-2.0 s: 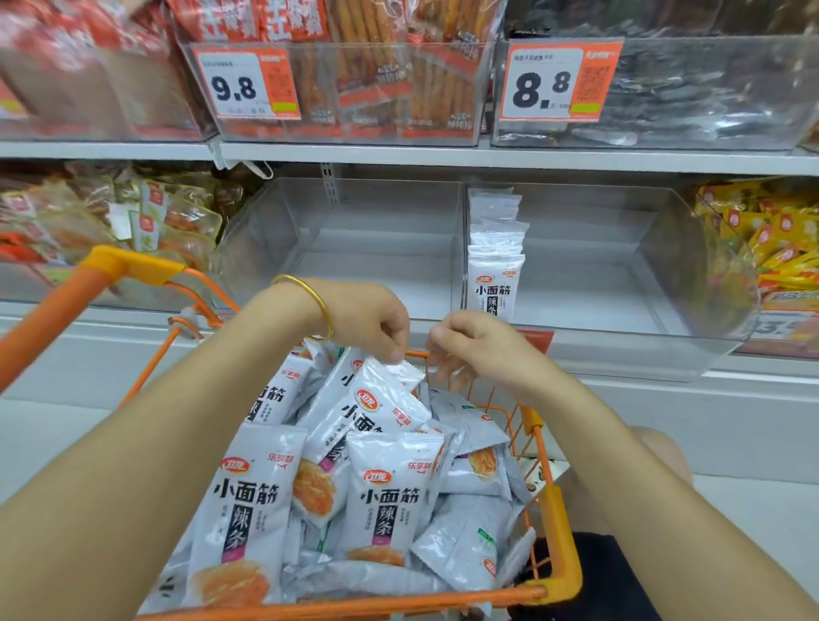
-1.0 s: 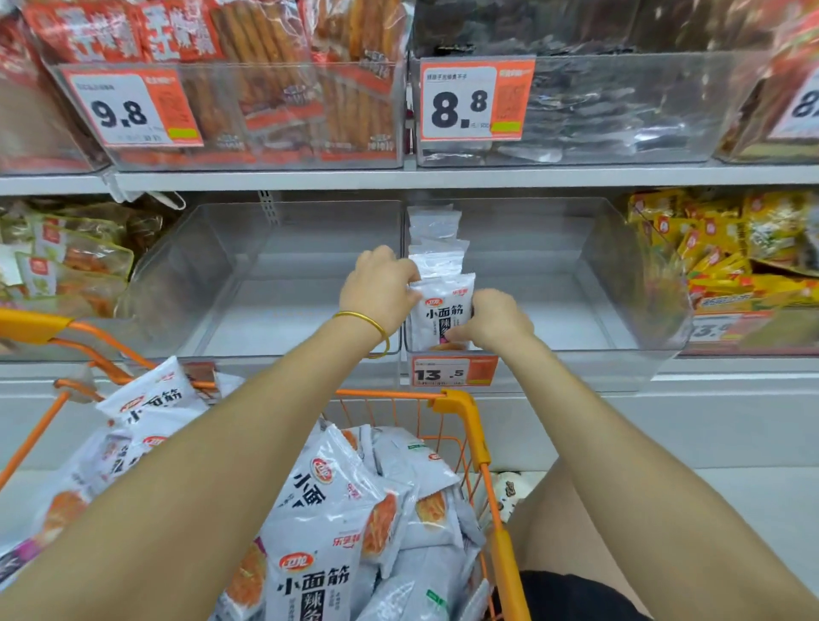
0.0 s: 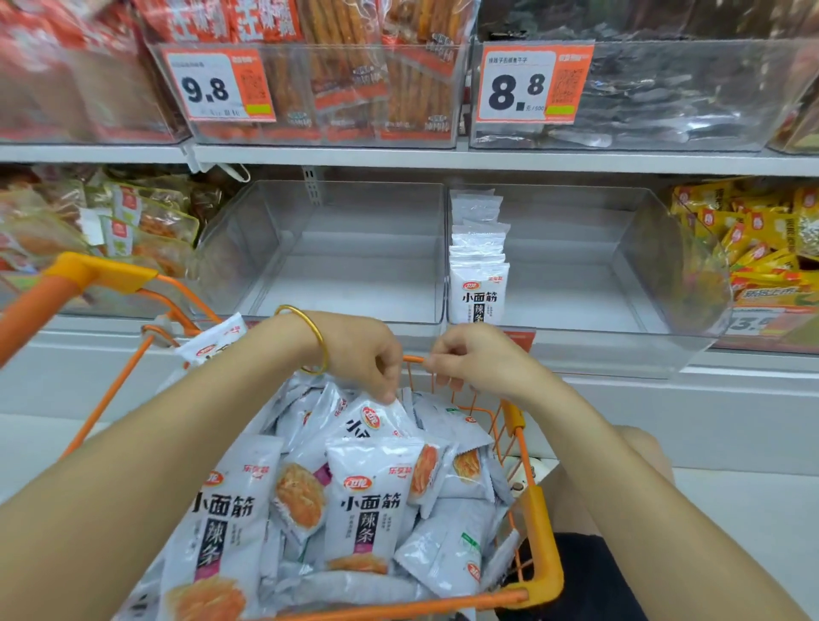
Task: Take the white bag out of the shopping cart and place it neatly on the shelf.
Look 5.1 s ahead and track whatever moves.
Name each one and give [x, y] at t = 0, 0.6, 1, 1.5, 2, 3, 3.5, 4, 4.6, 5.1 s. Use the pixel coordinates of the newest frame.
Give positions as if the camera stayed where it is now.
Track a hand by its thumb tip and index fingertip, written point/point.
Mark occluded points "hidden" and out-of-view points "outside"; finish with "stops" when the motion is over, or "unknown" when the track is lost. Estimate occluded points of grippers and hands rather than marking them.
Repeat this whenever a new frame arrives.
white snack bag: [365, 423] [493, 241] [488, 295] [485, 309] [488, 307] [488, 307] hidden hidden hidden hidden
white snack bag: [369, 506] [369, 506] [369, 506] [369, 506] [368, 497] [518, 237] [497, 293] [492, 296] [484, 299] [485, 302]
left hand: [396, 399]/[390, 397] [462, 200]/[467, 200] [473, 258]/[473, 260] [450, 273]/[449, 265] [410, 337]/[408, 335] [502, 208]/[502, 197] [483, 275]/[472, 259] [472, 276]/[468, 264] [455, 285]/[454, 281] [444, 327]/[444, 317]
right hand: [420, 358]/[431, 374] [498, 259]/[503, 244] [497, 301]/[509, 297] [497, 302]/[524, 292] [386, 452]/[392, 436] [524, 240]/[530, 214] [497, 304]/[503, 288] [479, 300]/[483, 297] [472, 321]/[481, 313] [468, 369]/[472, 359]

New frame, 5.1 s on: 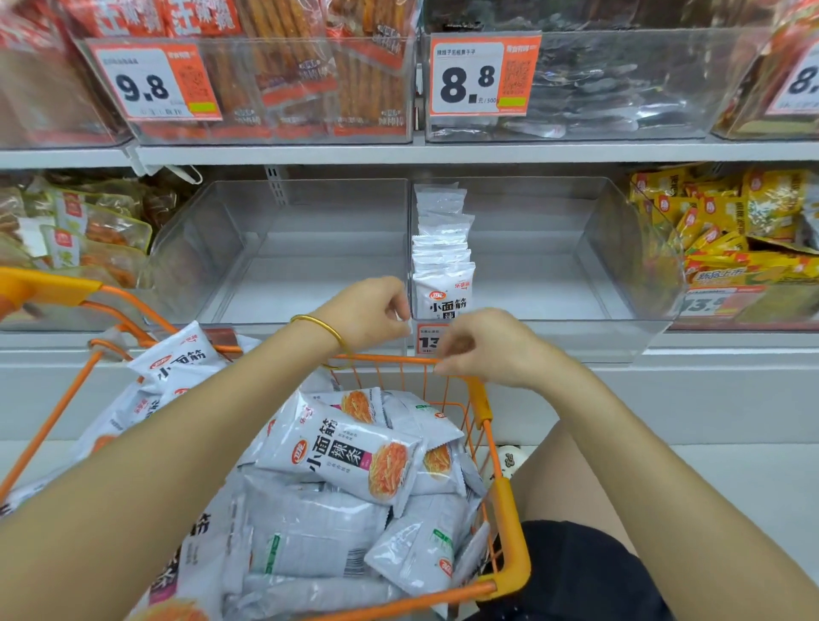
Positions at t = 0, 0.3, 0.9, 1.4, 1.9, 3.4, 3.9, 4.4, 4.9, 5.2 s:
white snack bag: [420, 419] [418, 421] [434, 309] [517, 227] [481, 218] [481, 184] stops
white snack bag: [346, 449] [346, 449] [346, 449] [346, 449] [346, 449] [346, 449] [517, 409] [521, 235] [483, 223] [481, 222]
left hand: [408, 323]/[408, 313] [400, 367]/[401, 365] [438, 298]/[430, 293] [461, 235]/[456, 217] [477, 232]/[468, 207] [418, 295]/[427, 273] [449, 288]/[458, 272] [453, 276]/[414, 235] [449, 288]/[410, 239] [451, 288]/[411, 239]
right hand: [434, 364]/[437, 353] [439, 448]/[415, 395] [462, 271]/[461, 271] [508, 246]/[514, 237] [478, 237]/[494, 225] [461, 371]/[466, 370] [483, 396]/[504, 381] [517, 226]/[531, 218] [480, 232]/[493, 218] [481, 227]/[499, 214]

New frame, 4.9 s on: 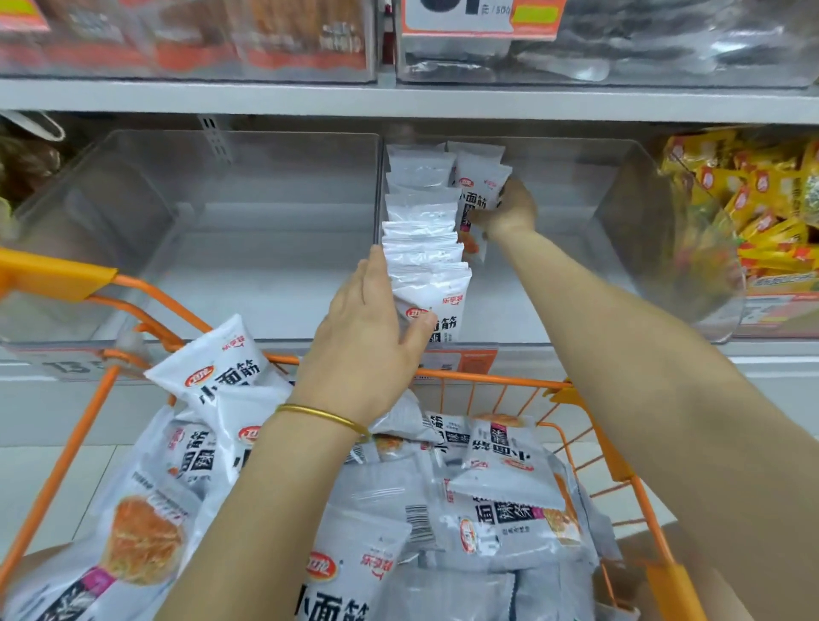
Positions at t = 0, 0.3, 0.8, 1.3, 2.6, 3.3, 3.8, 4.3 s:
white snack bag: [507, 461] [507, 461] [513, 467] [507, 400] [477, 210] [487, 218] stops
white snack bag: [514, 522] [514, 522] [514, 522] [514, 522] [514, 522] [514, 522] [506, 520] [565, 273]
left hand: [431, 307]/[376, 234] [434, 308]/[378, 233] [529, 486]/[526, 425] [500, 340]/[515, 348] [442, 226]/[427, 190] [449, 241]/[447, 201] [469, 342]/[486, 324] [417, 252]/[411, 213]
right hand: [472, 212]/[488, 193] [473, 205]/[495, 187] [525, 237]/[530, 210] [513, 326]/[487, 329] [484, 219]/[495, 205] [522, 282]/[522, 263] [508, 529]/[509, 487] [563, 275]/[556, 273]

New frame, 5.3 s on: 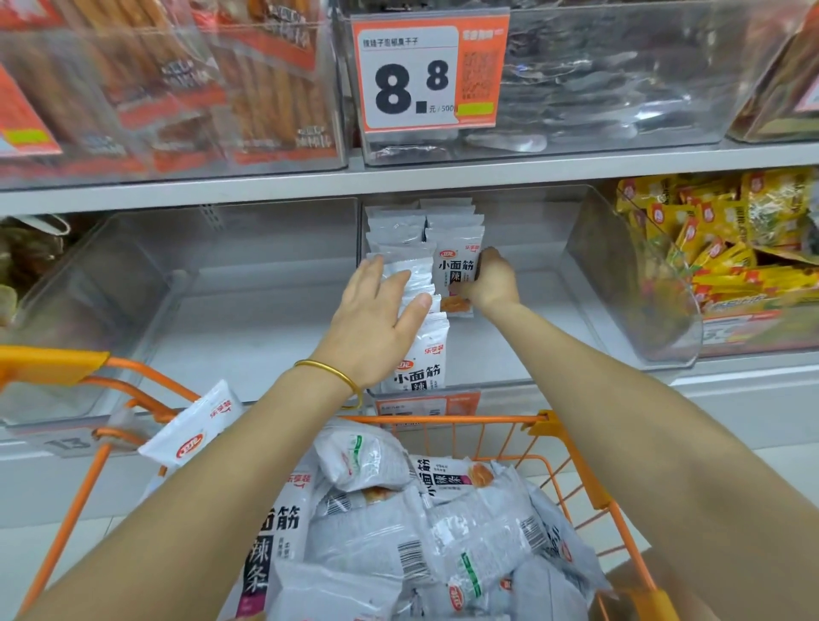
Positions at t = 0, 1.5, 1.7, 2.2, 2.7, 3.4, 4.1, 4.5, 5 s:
white snack bag: [457, 268] [472, 287] [472, 287] hidden hidden hidden hidden hidden hidden
white snack bag: [486, 535] [533, 418] [474, 386] [481, 357] [470, 286] [464, 291] [519, 384] stops
white snack bag: [450, 476] [450, 476] [450, 476] [450, 476] [450, 476] [450, 476] [447, 488] [491, 528] [494, 424]
left hand: [420, 292]/[407, 263] [468, 349]/[432, 317] [495, 313]/[425, 284] [413, 245]/[444, 263] [406, 304]/[398, 274] [406, 313]/[399, 276] [448, 409]/[457, 402] [448, 407]/[454, 404] [478, 364]/[462, 330]
right hand: [452, 286]/[474, 267] [518, 402]/[548, 391] [461, 410]/[474, 383] [481, 355]/[472, 346] [469, 311]/[477, 293] [474, 302]/[500, 283] [458, 503]/[461, 472] [499, 483]/[518, 502] [496, 401]/[507, 362]

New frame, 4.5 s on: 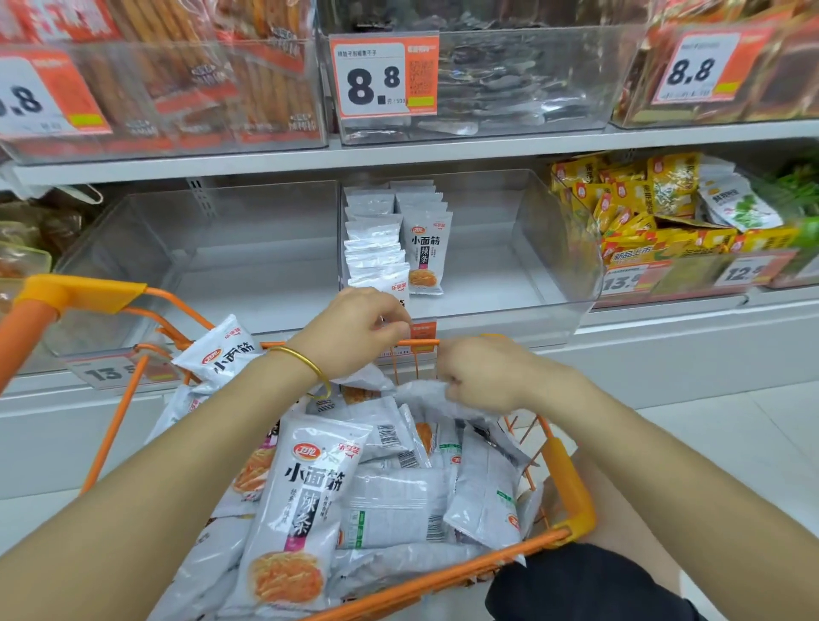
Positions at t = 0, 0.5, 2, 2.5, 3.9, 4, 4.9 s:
white snack bag: [438, 399] [433, 313] [416, 242] [416, 242] [416, 242] [416, 242] hidden
white snack bag: [507, 443] [507, 443] [507, 443] [500, 439] [453, 220] [465, 208] [419, 266]
left hand: [407, 319]/[412, 321] [426, 283]/[415, 263] [404, 283]/[394, 254] [430, 330]/[435, 321] [418, 237]/[420, 269] [396, 227]/[395, 245] [387, 264]/[377, 238]
right hand: [447, 378]/[460, 388] [437, 304]/[446, 281] [451, 265]/[459, 251] [475, 401]/[465, 400] [447, 219]/[436, 222] [458, 207]/[453, 204] [421, 270]/[439, 253]

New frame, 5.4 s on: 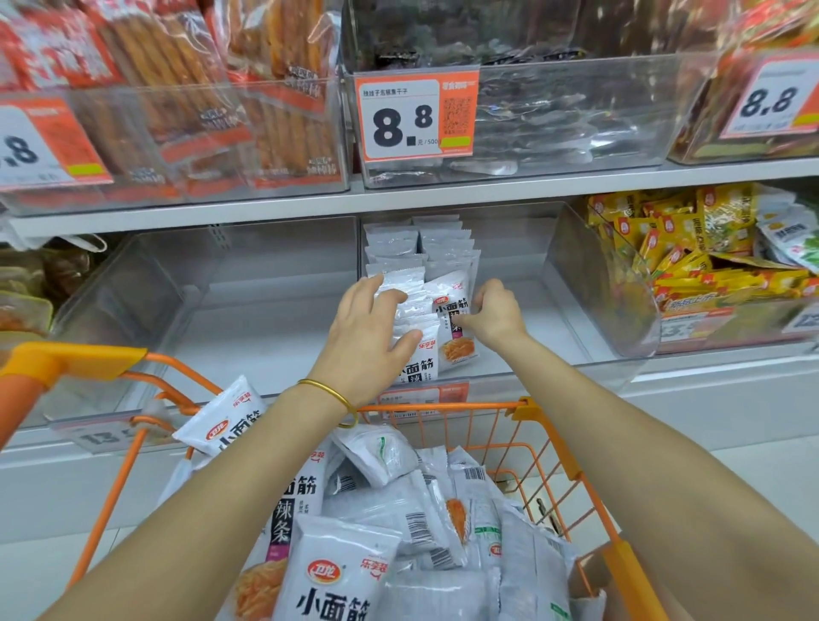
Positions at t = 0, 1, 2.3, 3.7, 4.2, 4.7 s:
white snack bag: [450, 318] [460, 279] stops
white snack bag: [532, 567] [523, 585] [483, 289] [463, 319] stops
left hand: [414, 325]/[402, 287] [469, 420]/[477, 414] [472, 274]/[470, 267] [445, 251]/[452, 255] [439, 272]/[444, 259] [410, 337]/[417, 329]
right hand: [452, 316]/[479, 301] [526, 571]/[489, 507] [488, 296]/[484, 279] [453, 340]/[466, 301] [451, 354]/[464, 326] [436, 398]/[434, 369]

